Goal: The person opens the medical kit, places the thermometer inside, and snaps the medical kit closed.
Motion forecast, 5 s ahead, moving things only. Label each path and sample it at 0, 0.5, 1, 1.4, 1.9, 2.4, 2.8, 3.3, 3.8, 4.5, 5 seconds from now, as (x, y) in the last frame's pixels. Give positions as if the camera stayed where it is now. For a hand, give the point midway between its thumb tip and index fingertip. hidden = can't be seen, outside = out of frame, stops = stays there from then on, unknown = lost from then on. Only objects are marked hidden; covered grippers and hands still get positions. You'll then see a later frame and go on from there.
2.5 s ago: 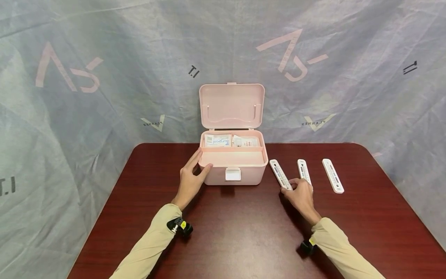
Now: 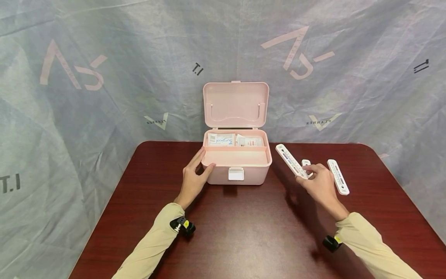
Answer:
white cased thermometer: (292, 161) (291, 159) (290, 155) (287, 153) (283, 151) (279, 150) (273, 149) (269, 147) (264, 146) (257, 144) (252, 145)
right hand: (301, 174) (301, 171) (301, 167) (299, 164) (296, 161) (291, 159) (287, 158) (282, 155) (277, 153) (271, 150) (265, 150)

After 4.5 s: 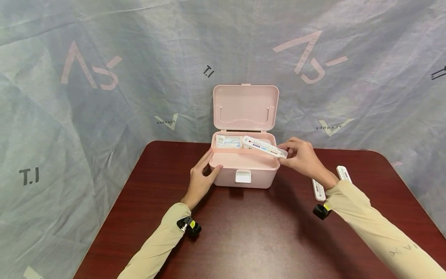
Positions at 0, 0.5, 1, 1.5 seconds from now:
white cased thermometer: (266, 147) (260, 148) (254, 149) (249, 152)
right hand: (279, 154) (273, 154) (268, 153) (263, 153)

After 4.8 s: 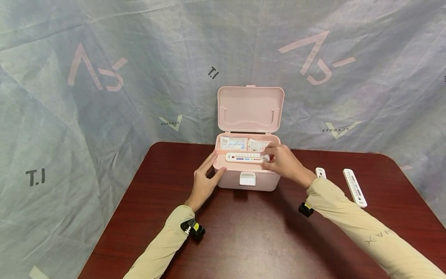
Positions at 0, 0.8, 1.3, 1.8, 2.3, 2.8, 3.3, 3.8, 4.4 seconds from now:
right hand: (262, 159) (263, 163) (263, 164) (264, 163) (264, 161) (265, 156) (269, 154) (276, 153) (284, 156)

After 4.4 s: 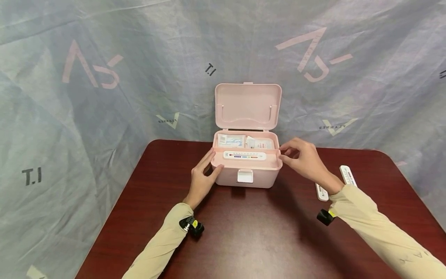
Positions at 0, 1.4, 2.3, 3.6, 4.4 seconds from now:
right hand: (281, 153) (295, 159) (306, 163) (319, 170) (322, 175)

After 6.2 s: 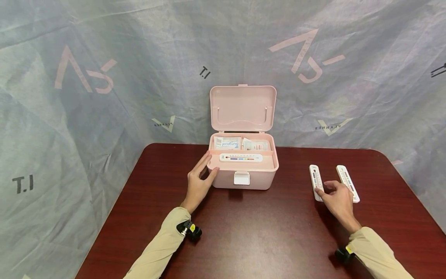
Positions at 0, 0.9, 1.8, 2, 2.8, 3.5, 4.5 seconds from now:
white cased thermometer: (317, 183) (316, 181) (318, 180) (317, 179) (317, 175) (313, 171) (310, 166)
right hand: (322, 187) (319, 191) (323, 189) (322, 189) (324, 185) (321, 180) (317, 175)

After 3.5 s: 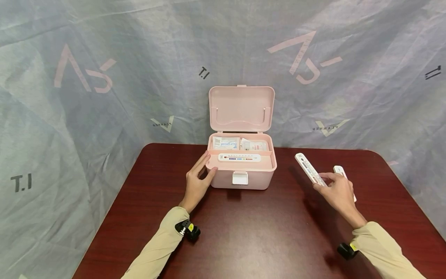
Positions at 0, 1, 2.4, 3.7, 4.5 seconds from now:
white cased thermometer: (311, 171) (308, 166) (296, 160) (283, 158) (273, 157)
right hand: (318, 180) (315, 175) (306, 169) (293, 166) (284, 164)

